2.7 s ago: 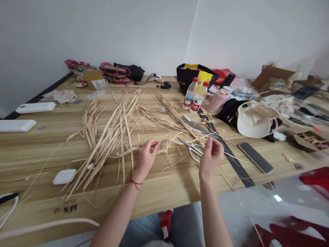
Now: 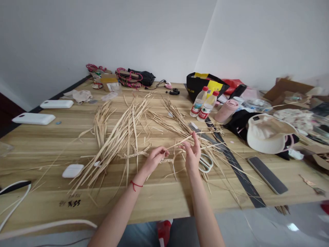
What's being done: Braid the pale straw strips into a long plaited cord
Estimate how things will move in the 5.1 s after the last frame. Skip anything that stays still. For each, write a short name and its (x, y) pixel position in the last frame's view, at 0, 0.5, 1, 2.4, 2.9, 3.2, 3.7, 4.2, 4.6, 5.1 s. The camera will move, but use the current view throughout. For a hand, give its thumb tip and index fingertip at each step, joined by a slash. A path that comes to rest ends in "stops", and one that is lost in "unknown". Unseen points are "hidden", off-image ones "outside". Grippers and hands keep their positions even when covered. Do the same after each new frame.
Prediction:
long pale straw strip: (179, 143) (179, 147) (181, 148) (184, 138) (174, 135) (197, 141) (197, 135) (168, 147) stops
left hand: (165, 154)/(169, 156) (162, 149)/(169, 155) (168, 151)/(170, 155) (170, 153)/(170, 155) (169, 153)/(171, 157) (167, 153)/(171, 158) (163, 150)/(165, 155) (160, 146)/(162, 145) (161, 147)/(162, 144) (161, 146)/(160, 147)
right hand: (185, 144)/(195, 131) (183, 147)/(197, 135) (186, 147)/(199, 137) (189, 135)/(191, 127) (175, 135)/(171, 132) (201, 137)/(205, 134) (199, 132)/(198, 131) (170, 149)/(172, 149) (173, 147)/(171, 148) (172, 147)/(172, 148)

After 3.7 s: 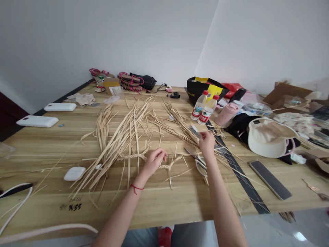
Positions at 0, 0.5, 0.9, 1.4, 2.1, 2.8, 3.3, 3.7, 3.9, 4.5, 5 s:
long pale straw strip: (198, 138) (169, 150) (170, 148) (171, 149) (170, 148) (170, 148) (168, 150) (170, 149) (170, 148) (168, 150) (167, 150)
left hand: (165, 153)/(167, 158) (162, 149)/(164, 148) stops
right hand: (200, 135)/(199, 135) (172, 152)/(173, 152) (175, 150)/(173, 151) (174, 150)/(174, 151) (175, 150)/(175, 151) (174, 150)/(174, 151) (170, 152)/(170, 153) (175, 150)/(174, 152) (176, 149)/(175, 151) (172, 151)/(171, 153) (171, 152)/(171, 154)

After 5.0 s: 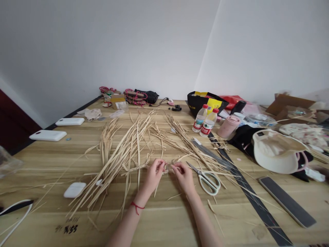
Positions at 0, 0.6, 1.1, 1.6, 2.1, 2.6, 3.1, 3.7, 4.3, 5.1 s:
left hand: (165, 164)/(166, 164) (167, 167)/(167, 167) (169, 168)/(172, 166) (169, 168)/(172, 165) (170, 170)/(170, 167) (169, 169)/(170, 167) (169, 169)/(169, 166) (169, 170)/(169, 165) (169, 170)/(167, 171) (170, 170)/(168, 171)

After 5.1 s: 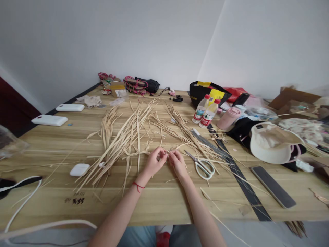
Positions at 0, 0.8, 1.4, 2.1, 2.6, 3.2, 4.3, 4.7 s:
long pale straw strip: (168, 153) (167, 153) (167, 153) (166, 152) (165, 153) (163, 155) (166, 142) (167, 145)
left hand: (167, 155)/(166, 156) (165, 154)/(168, 150) (166, 155)/(167, 152) (164, 152)/(164, 151) (163, 151)/(163, 150) stops
right hand: (170, 153)/(171, 157) (169, 153)/(169, 156) (169, 154)/(168, 157) (168, 155)/(167, 156) (166, 158)/(162, 155) (162, 157)/(161, 161) (167, 140)/(167, 141) (170, 144)/(170, 145)

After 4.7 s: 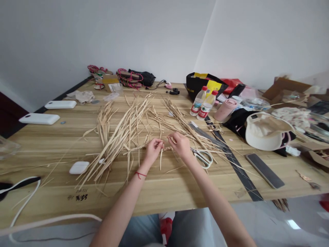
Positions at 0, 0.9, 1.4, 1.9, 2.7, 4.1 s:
long pale straw strip: (167, 139) (162, 146) (161, 144) (168, 137) (165, 141) (164, 144)
right hand: (170, 138)/(169, 138) (168, 155)/(161, 148) (163, 152)/(159, 146) (170, 135)/(171, 137) (167, 143)/(166, 146) (165, 145)/(165, 147)

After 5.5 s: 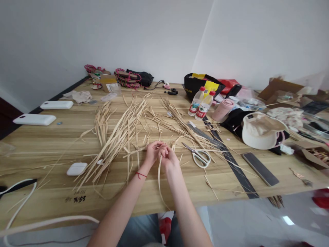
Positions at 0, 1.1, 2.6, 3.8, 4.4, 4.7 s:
long pale straw strip: (161, 156) (158, 159) (168, 143) (163, 147) (162, 151) (160, 154)
right hand: (165, 145)/(168, 146) (165, 146)/(166, 149) (170, 145)/(169, 145) (166, 153)/(162, 148) (160, 153)/(162, 145) (158, 153)/(161, 145)

